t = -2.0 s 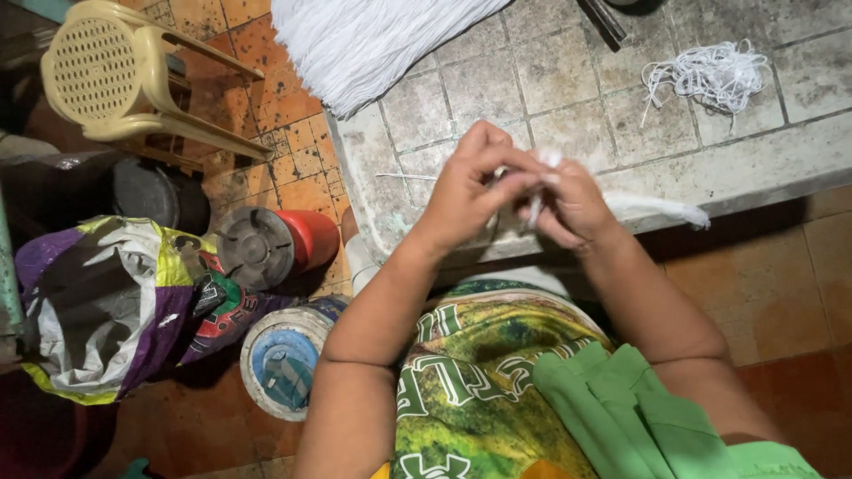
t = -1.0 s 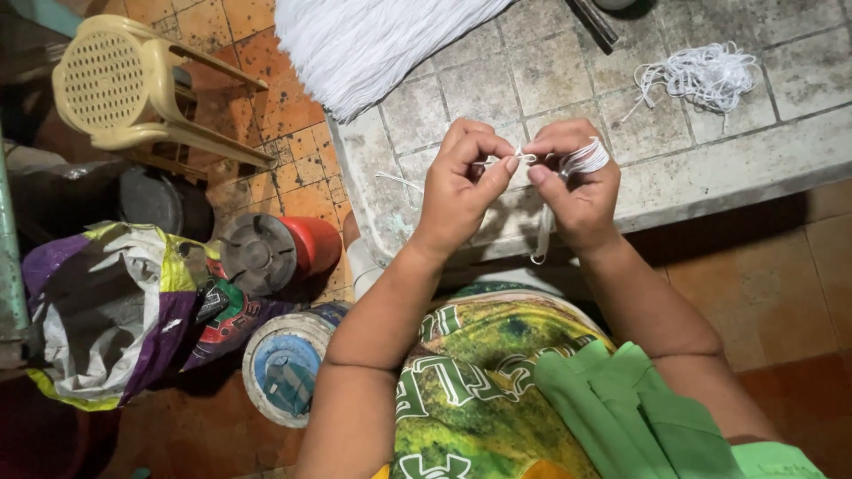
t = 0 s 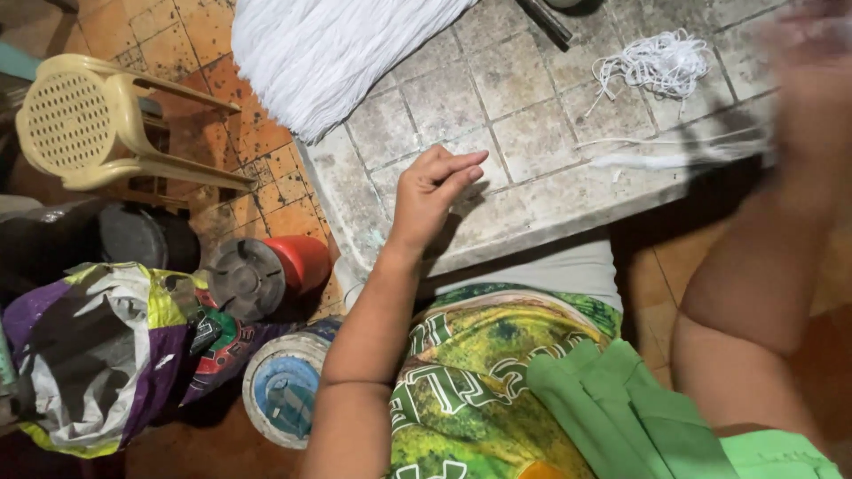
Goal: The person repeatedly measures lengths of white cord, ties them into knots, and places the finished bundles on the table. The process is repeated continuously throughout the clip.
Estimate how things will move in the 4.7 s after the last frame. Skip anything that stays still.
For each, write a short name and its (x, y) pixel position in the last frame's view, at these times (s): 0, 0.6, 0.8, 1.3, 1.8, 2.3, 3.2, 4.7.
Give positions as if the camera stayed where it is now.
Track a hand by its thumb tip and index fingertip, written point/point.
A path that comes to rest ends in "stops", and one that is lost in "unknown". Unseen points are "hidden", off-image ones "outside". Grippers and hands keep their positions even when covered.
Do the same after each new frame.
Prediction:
bundle of knotted white cord loops: (706, 156) (572, 125) (546, 142) (639, 126) (562, 170) (574, 177) (578, 167) (611, 181)
tangled clump of white cord: (662, 64) (503, 148) (499, 159) (656, 69) (663, 79) stops
left hand: (477, 174)/(479, 154) (468, 154)/(464, 143) (488, 160)/(482, 140) (163, 167)/(169, 177) (399, 139)/(393, 143) (302, 141)/(290, 130) (495, 146)/(512, 153) (393, 127)/(373, 124)
right hand: (713, 46)/(755, 20) (519, 144)/(518, 132) (506, 155)/(503, 145) (681, 72)/(676, 63) (454, 171)/(442, 140) (595, 122)/(597, 126) (625, 94)/(625, 115) (719, 105)/(719, 104)

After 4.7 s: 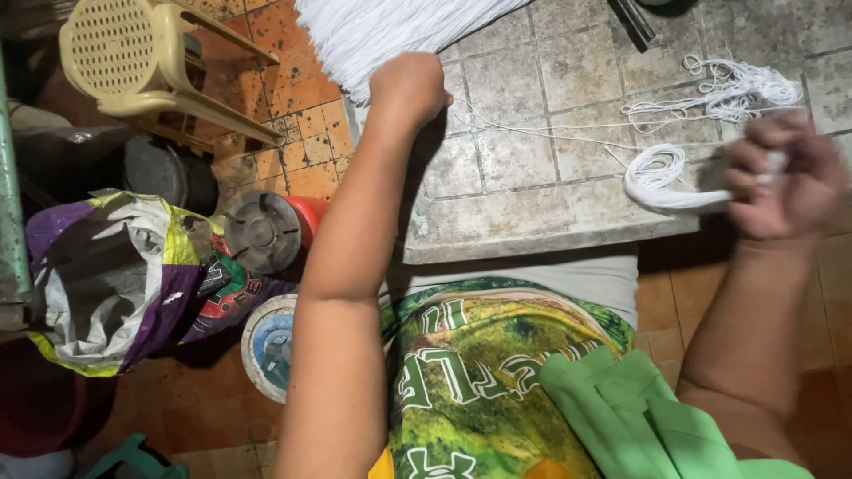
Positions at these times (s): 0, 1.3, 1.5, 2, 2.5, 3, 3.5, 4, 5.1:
bundle of knotted white cord loops: (666, 193) (650, 175) (612, 148) (637, 149) (640, 161) (834, 195) (674, 134) (646, 146) (702, 127)
tangled clump of white cord: (743, 89) (743, 89) (743, 89) (743, 89) (743, 89) (743, 89) (608, 142) (584, 147) (764, 87)
left hand: (447, 98)/(427, 92) (572, 184)/(580, 174) (554, 144)/(553, 133) (554, 153)/(553, 146) (563, 163)/(566, 146) (529, 159)/(534, 136) (557, 152)/(560, 138) (552, 160)/(550, 147) outside
right hand: (806, 131)/(806, 129) (557, 159)/(554, 168) (558, 154)/(560, 153) (570, 144)/(578, 139) (588, 200)/(571, 132) outside (619, 147)/(626, 128) (587, 139)/(590, 136) (808, 113)/(797, 72)

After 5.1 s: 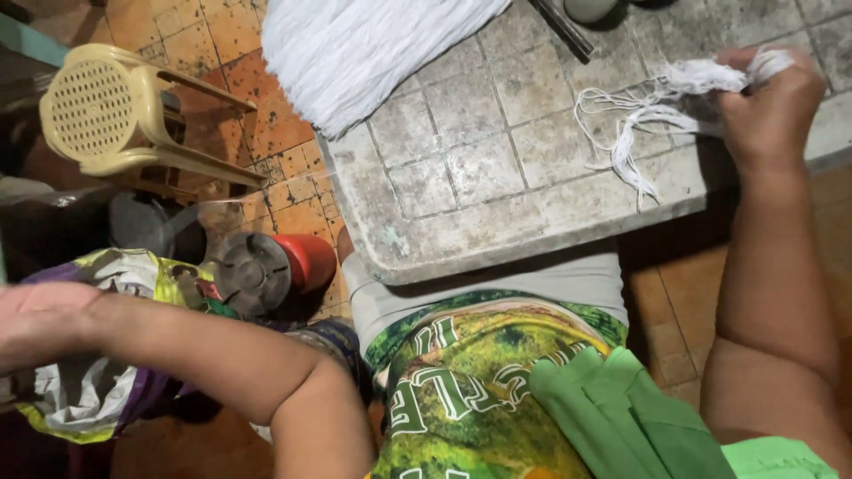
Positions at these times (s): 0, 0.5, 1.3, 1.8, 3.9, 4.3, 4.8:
bundle of knotted white cord loops: (652, 120) (594, 158) (606, 149) (607, 148) (681, 150) (569, 174) (564, 182)
left hand: outside (497, 171)/(480, 174) (394, 149)/(390, 130) (399, 230)/(397, 221) (467, 196)/(457, 164) (526, 183)/(526, 146) (507, 182)/(510, 178)
right hand: (744, 96)/(727, 61) (483, 210)/(473, 141) (679, 60)/(672, 67) (682, 61)/(677, 64) (721, 175)/(722, 153) (520, 172)/(524, 166) (513, 177)/(515, 176)

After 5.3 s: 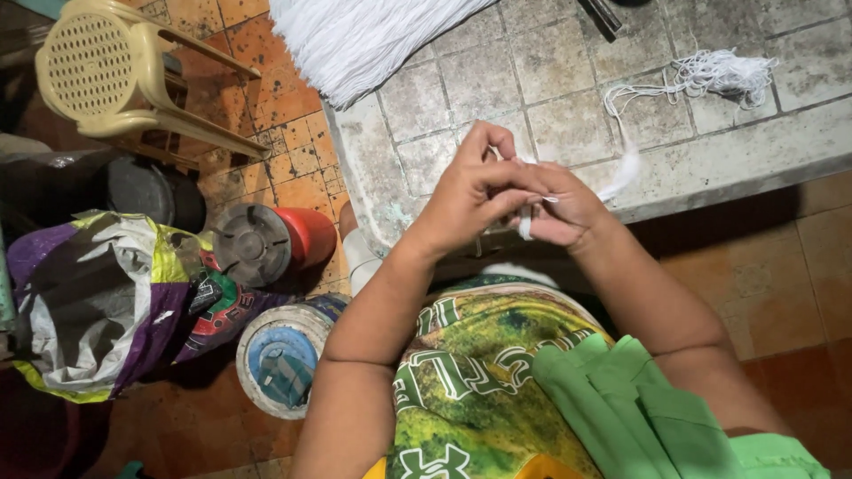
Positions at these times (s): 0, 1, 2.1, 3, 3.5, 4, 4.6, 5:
bundle of knotted white cord loops: (615, 184) (575, 144) (784, 162) (584, 124) (668, 124) (613, 149) (605, 165) (608, 166)
tangled clump of white cord: (726, 75) (726, 75) (726, 75) (528, 142) (695, 55) (731, 52) stops
left hand: (535, 186)/(539, 180) (504, 156)/(501, 146) (500, 165)/(498, 152) (507, 144)/(502, 138) (136, 166)/(146, 153) (459, 121)/(447, 131) (347, 128)/(345, 121) (448, 120)/(436, 121)
right hand: (513, 165)/(497, 175) (523, 144)/(524, 152) outside (529, 138)/(529, 125) (700, 49)/(726, 33) (507, 143)/(493, 122) (627, 107)/(629, 109) (632, 104)/(634, 112)

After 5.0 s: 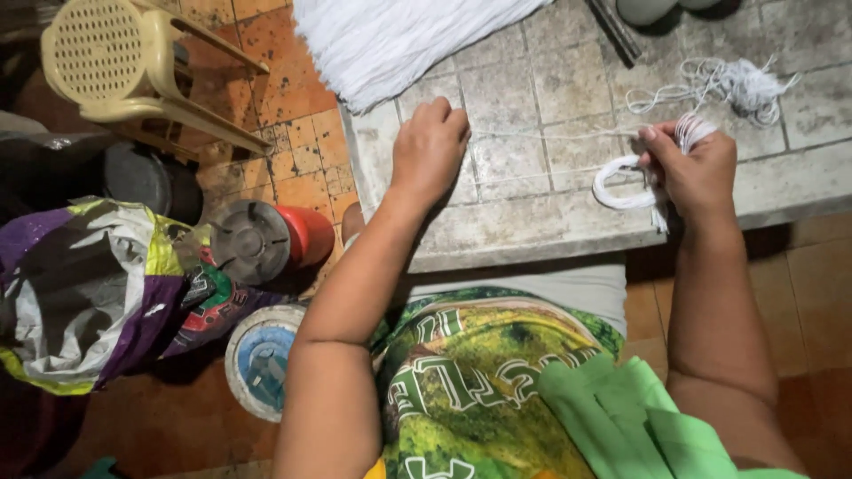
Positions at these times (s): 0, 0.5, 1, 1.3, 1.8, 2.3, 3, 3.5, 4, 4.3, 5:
bundle of knotted white cord loops: (619, 186) (629, 184) (629, 185) (616, 193) (625, 201) (601, 192) (608, 171) (621, 171) (632, 206) (697, 202) (811, 195)
tangled clump of white cord: (743, 85) (743, 85) (743, 85) (743, 85) (743, 85) (743, 85) (743, 85) (743, 85) (743, 85) (743, 85) (714, 79)
left hand: (465, 130)/(452, 131) (387, 174)/(384, 183) (380, 202)/(377, 205) (389, 198)/(374, 197) (486, 180)/(497, 147) (537, 188)/(538, 177) (540, 170)/(540, 158) (552, 176)/(549, 168) (587, 178)/(591, 167) (608, 123)/(612, 115) (542, 40)/(540, 48)
right hand: (646, 127)/(648, 136) (671, 126)/(679, 146) (677, 124)/(691, 139) (684, 141)/(685, 157) (586, 198)/(596, 182) (549, 180)/(550, 177) (551, 172)/(552, 171) (564, 168)/(566, 170) (683, 201)/(643, 114) unknown

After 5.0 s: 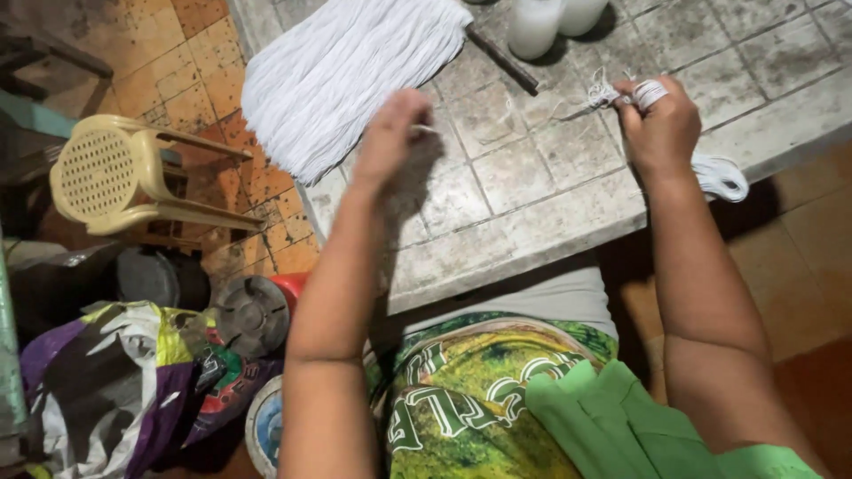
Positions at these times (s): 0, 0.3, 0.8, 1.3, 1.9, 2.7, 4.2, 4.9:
bundle of knotted white cord loops: (712, 176) (708, 177) (710, 178) (712, 175) (540, 189) (554, 190) (593, 178) (573, 192)
tangled clump of white cord: (606, 93) (602, 97) (599, 98) (619, 90) (631, 80) stops
left hand: (429, 102)/(432, 107) (439, 119)/(443, 120) (579, 103)/(567, 100) (86, 167)/(86, 162) (397, 194)/(401, 197) (335, 214)/(338, 212) (364, 191)/(362, 195) (351, 274)/(348, 277)
right hand: (620, 101)/(619, 88) (612, 103)/(614, 90) (616, 103)/(619, 91) (634, 89)/(637, 87) (455, 220)/(453, 167) (559, 140)/(562, 146) (613, 127)/(623, 128) (572, 158)/(570, 160)

